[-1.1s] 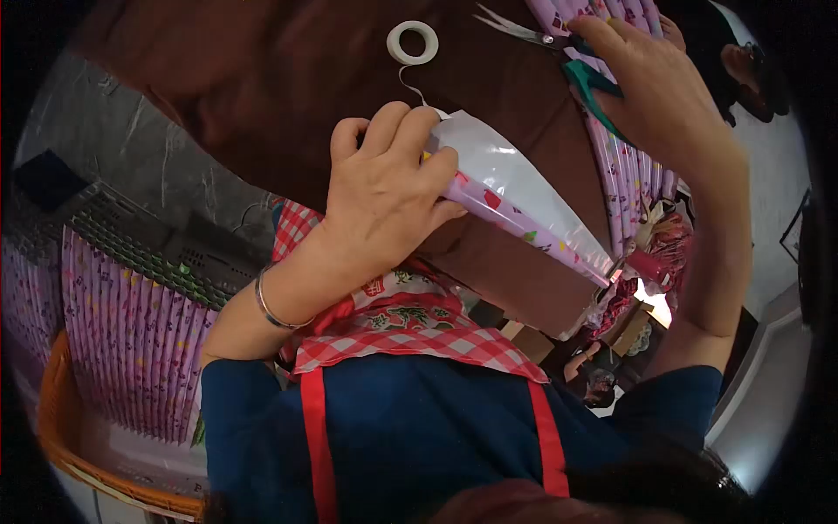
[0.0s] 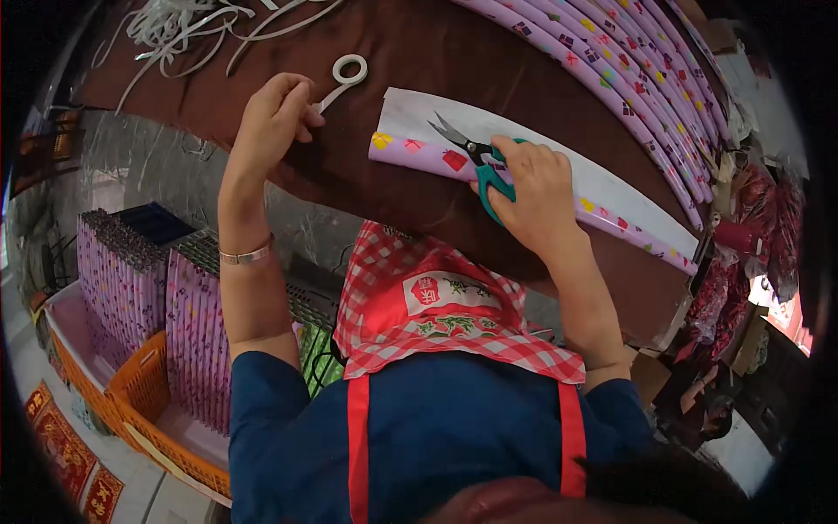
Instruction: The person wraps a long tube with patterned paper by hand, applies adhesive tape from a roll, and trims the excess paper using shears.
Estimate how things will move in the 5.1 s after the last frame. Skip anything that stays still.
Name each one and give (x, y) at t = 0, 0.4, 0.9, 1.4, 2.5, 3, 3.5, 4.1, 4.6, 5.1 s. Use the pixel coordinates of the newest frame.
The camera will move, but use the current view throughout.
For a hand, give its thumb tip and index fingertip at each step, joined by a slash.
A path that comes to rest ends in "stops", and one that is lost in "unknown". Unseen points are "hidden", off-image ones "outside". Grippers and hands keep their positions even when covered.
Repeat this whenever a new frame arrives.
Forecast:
teal-handled shears: (482, 160) (481, 158) (481, 158) (482, 159) (499, 138) (518, 147) (549, 174) (609, 199) (577, 184) (548, 103)
tube with purple patterned wrapping paper: (537, 183) (534, 182) (534, 182) (537, 181) (516, 172) (516, 175) (525, 177) (552, 185) (550, 183) (569, 201)
white tape roll: (350, 69) (343, 76) (346, 73) (333, 65) stops
left hand: (312, 87)/(311, 90) (325, 94)/(327, 74) (334, 90)/(328, 70) (337, 72)/(315, 32) (405, 137)/(403, 117) (401, 143)/(406, 105) (400, 139)/(407, 104) (413, 140)/(427, 139) (399, 133)/(406, 118) (400, 128)/(399, 124)
right hand: (482, 185)/(495, 141) (485, 180)/(495, 139) (486, 183)/(495, 139) (486, 186)/(494, 139) (508, 169)/(508, 122) (530, 180)/(538, 132) (550, 209)/(567, 173) (603, 225)/(620, 199) (581, 221)/(594, 177) (561, 96)/(564, 77)

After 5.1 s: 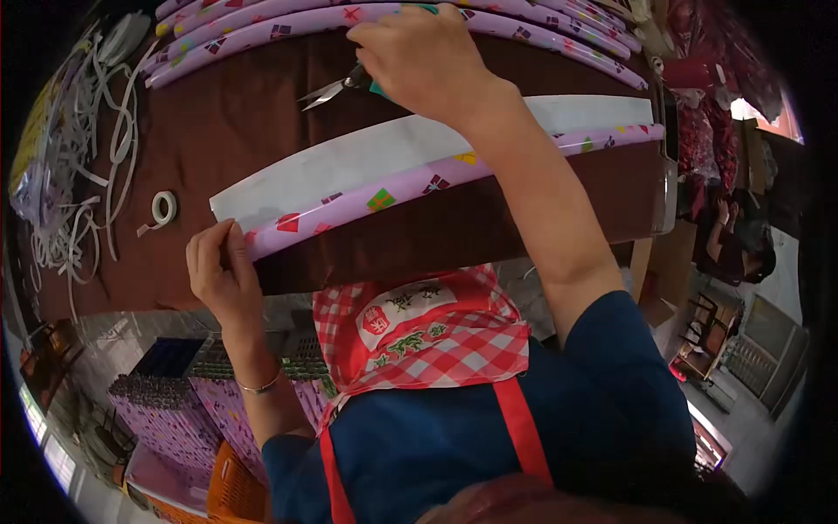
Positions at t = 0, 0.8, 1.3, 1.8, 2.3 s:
tube with purple patterned wrapping paper: (452, 161) (395, 174) (401, 176) (405, 181) (407, 179)
left hand: (236, 224)/(233, 222) (287, 184)/(279, 181) (299, 164)/(287, 170) (297, 164)/(287, 170) (288, 164)/(283, 169)
right hand: (373, 56)/(362, 35) (344, 169)/(340, 150) (350, 182)/(346, 148) (387, 194)/(378, 148) (382, 179)/(376, 142)

